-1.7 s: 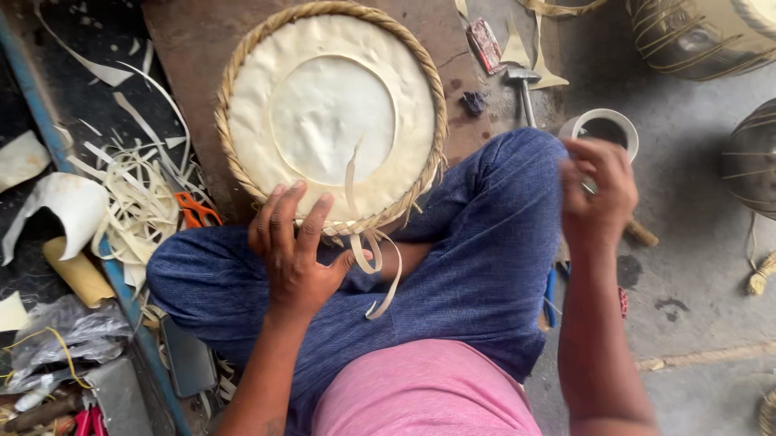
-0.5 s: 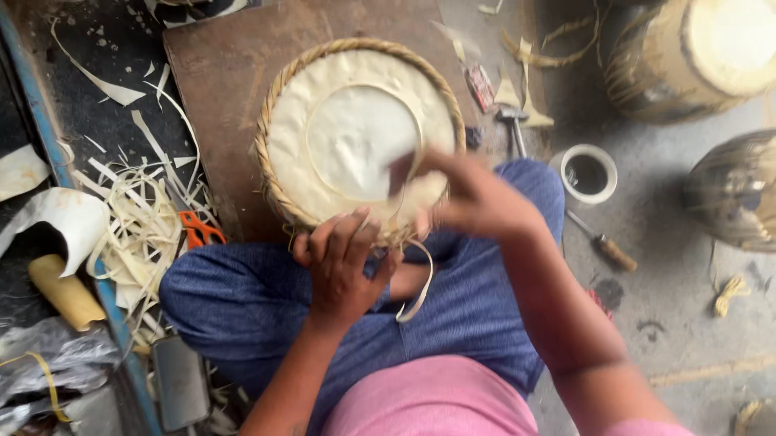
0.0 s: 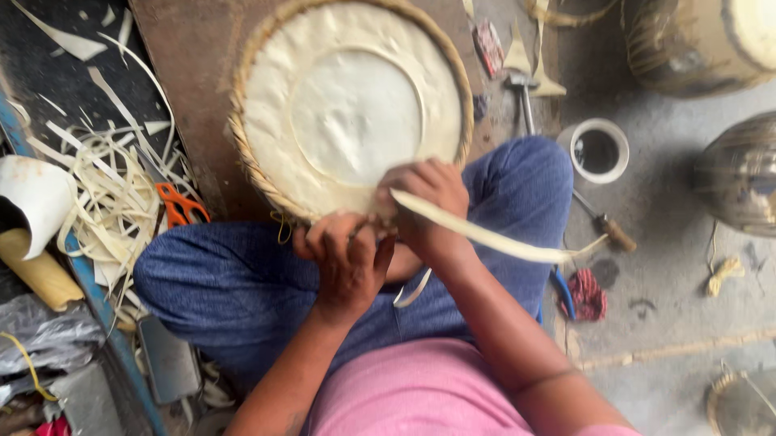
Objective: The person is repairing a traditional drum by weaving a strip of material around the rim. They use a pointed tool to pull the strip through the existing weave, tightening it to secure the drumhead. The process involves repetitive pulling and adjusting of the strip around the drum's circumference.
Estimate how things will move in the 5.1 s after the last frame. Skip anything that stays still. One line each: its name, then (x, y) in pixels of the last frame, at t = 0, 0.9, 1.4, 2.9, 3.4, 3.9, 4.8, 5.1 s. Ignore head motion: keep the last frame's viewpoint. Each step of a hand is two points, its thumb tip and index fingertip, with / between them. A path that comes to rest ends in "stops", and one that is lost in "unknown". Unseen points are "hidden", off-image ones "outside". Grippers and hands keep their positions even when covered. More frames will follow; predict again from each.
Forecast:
awl with dark wooden handle: hidden hidden hidden (691, 195) (638, 154) (580, 148) (330, 120) (313, 119)
pale rawhide lacing strip: (485, 236) (393, 115) stops
pale rawhide lacing strip: (420, 286) (435, 222) (430, 276) stops
left hand: (391, 235)/(375, 230) (397, 235)/(385, 222) (373, 214)/(349, 213) (348, 210)/(326, 201) (351, 209)/(333, 197) (390, 205)/(368, 186) (350, 179)/(348, 165) (343, 181)/(340, 178)
right hand: (384, 193)/(387, 188) (445, 219)/(448, 222) (493, 232)/(489, 226) (648, 199)/(695, 177) (618, 152)/(650, 136) unknown

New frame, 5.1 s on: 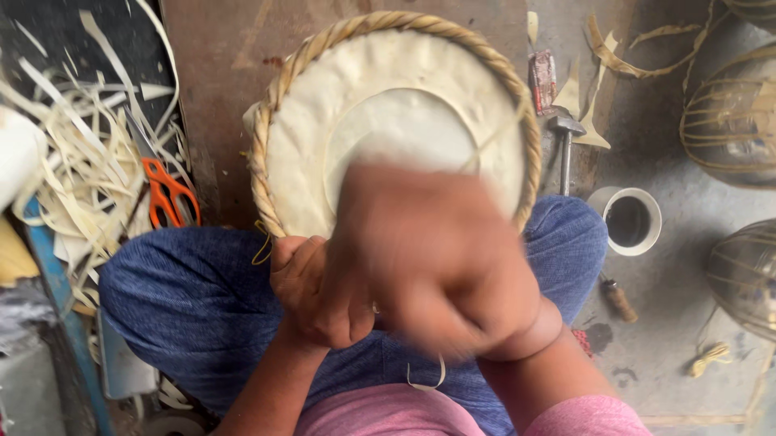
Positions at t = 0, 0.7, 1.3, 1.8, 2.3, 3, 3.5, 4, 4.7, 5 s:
awl with dark wooden handle: (382, 303) (442, 390) (509, 364) (509, 364) (509, 364) (509, 364) (509, 364) (446, 307) (417, 256) (416, 255)
pale rawhide lacing strip: (439, 373) (439, 373) (442, 375) (423, 354) (407, 337) (341, 308) (357, 355) (365, 346) (375, 347) (376, 346)
left hand: (367, 260)/(362, 250) (372, 281)/(373, 267) (357, 313)/(355, 298) (362, 280)/(363, 276) unknown
right hand: (385, 245)/(386, 267) (410, 247)/(377, 240) (445, 334)/(436, 323) unknown

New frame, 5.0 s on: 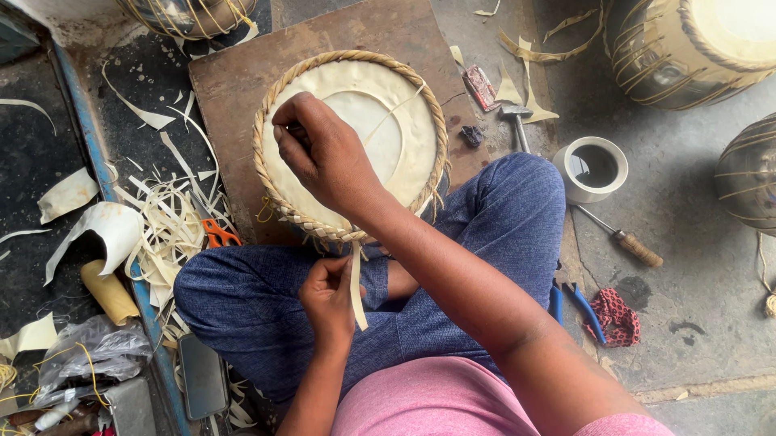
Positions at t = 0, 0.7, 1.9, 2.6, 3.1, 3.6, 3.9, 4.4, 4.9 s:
awl with dark wooden handle: (308, 151) (307, 153) (319, 134) (536, 96) hidden hidden hidden hidden hidden
pale rawhide lacing strip: (356, 286) (357, 285) (377, 269) (365, 258) (378, 251) (381, 242) (378, 167) (460, 171) (435, 140)
left hand: (353, 262)/(355, 262) (361, 260)/(357, 254) (361, 236)/(381, 215) (345, 250)/(360, 235) (363, 242)/(354, 225) (378, 246)/(368, 232) (391, 240)/(364, 228) (379, 236)/(367, 227) (372, 240)/(361, 230)
right hand: (278, 133)/(283, 122) (277, 135)/(283, 124) (307, 120)/(298, 68) (512, 107)/(534, 77) (551, 209)/(555, 197) (397, 209)/(403, 206) (393, 228)/(381, 182) (378, 219)/(385, 213) (396, 179)/(397, 179)

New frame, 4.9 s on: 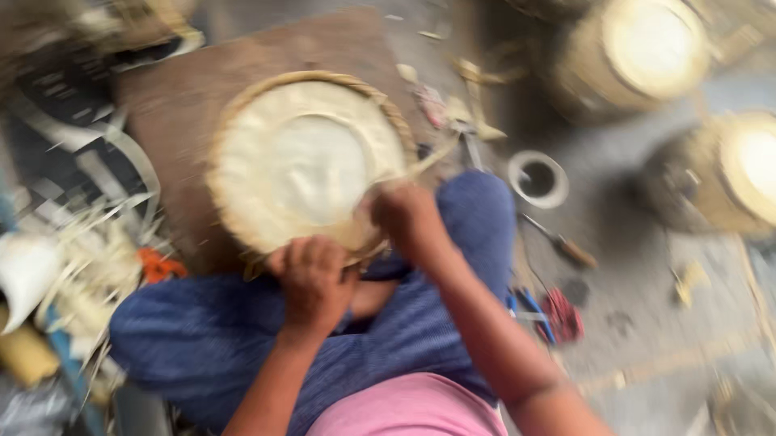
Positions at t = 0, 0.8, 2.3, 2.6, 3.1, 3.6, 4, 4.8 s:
awl with dark wooden handle: hidden hidden (341, 193) (399, 241) (431, 262) (432, 258) (445, 253) (443, 255)
pale rawhide lacing strip: (418, 167) (330, 183) stops
left hand: (354, 267)/(344, 258) (364, 257)/(354, 234) (362, 265)/(350, 237) (361, 264)/(350, 236) (352, 253)/(343, 233) stops
right hand: (378, 204)/(379, 205) (491, 319)/(491, 292) (327, 204)/(362, 164) (395, 267)/(373, 243) (435, 303)/(407, 263) (433, 286)/(405, 255) (453, 286)/(416, 252) (446, 278)/(414, 247)

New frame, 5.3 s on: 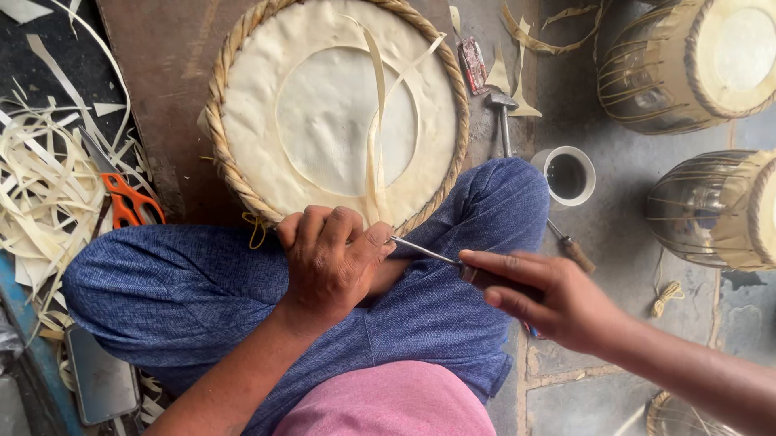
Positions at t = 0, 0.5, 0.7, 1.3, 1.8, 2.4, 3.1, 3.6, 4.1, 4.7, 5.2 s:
awl with dark wooden handle: (487, 276) (475, 281) (441, 294) (425, 298) (409, 289) (406, 293) (437, 347) (437, 347) (437, 347) (408, 307) (404, 298)
pale rawhide lacing strip: (383, 107) (383, 107) (383, 107) (383, 107) (383, 107) (383, 107) (436, 314) (427, 275) (386, 215) (366, 173) (362, 167)
left hand: (392, 247)/(389, 230) (390, 240)/(386, 221) (389, 240)/(390, 222) (384, 224)/(393, 205) (388, 249)/(392, 218) (384, 174)/(368, 151) (384, 242)/(395, 223) (435, 305)/(430, 289) (400, 261)/(386, 267) (355, 200)/(342, 206) (350, 221)/(336, 208)
right hand: (486, 297)/(460, 254) (466, 296)/(456, 254) (440, 302)/(434, 256) (420, 288)/(410, 243) (405, 300)/(399, 252) (392, 296)/(396, 248) (445, 225)/(421, 238) (451, 312)/(436, 315) (432, 287)/(431, 278) (404, 293)/(383, 276) (379, 300)/(363, 282)

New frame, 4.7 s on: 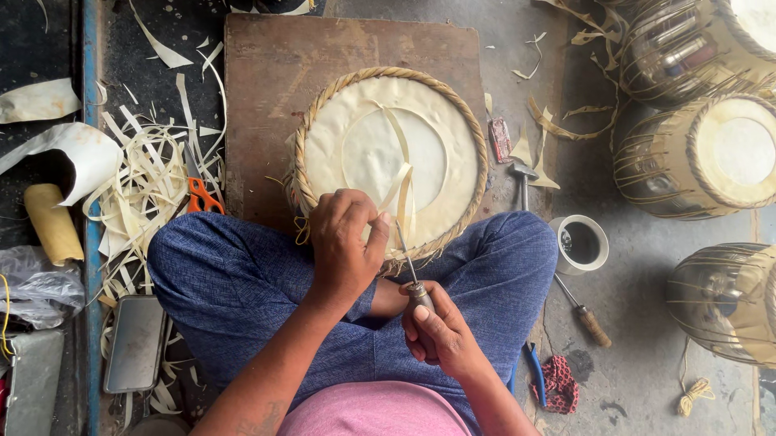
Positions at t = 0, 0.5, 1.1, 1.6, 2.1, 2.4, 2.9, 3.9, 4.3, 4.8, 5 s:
awl with dark wooden handle: (421, 305) (436, 293) outside (592, 293) (588, 331) (581, 386) stops
pale rawhide lacing strip: (399, 188) (413, 189) (403, 194) (424, 194) (426, 208) (414, 209) (418, 210) (425, 243) (370, 216) (409, 235) (412, 224)
left hand: (387, 216)/(376, 218) (380, 239)/(370, 226) (370, 240)/(364, 227) (387, 239)/(377, 232) (395, 242)/(395, 234) (395, 242)/(392, 235) (398, 248)/(394, 240) (421, 274)/(417, 259) (349, 251)/(340, 203) (374, 261)/(377, 225) (386, 256)/(389, 220)
right hand: (419, 306)/(402, 292) (397, 305)/(384, 292) outside (558, 302)/(576, 283) (506, 287)/(507, 282) (402, 270)/(415, 272) (420, 256)/(432, 240) (425, 187)/(423, 175) (643, 307)/(647, 296) (628, 263)/(623, 256) (474, 270)/(471, 272)

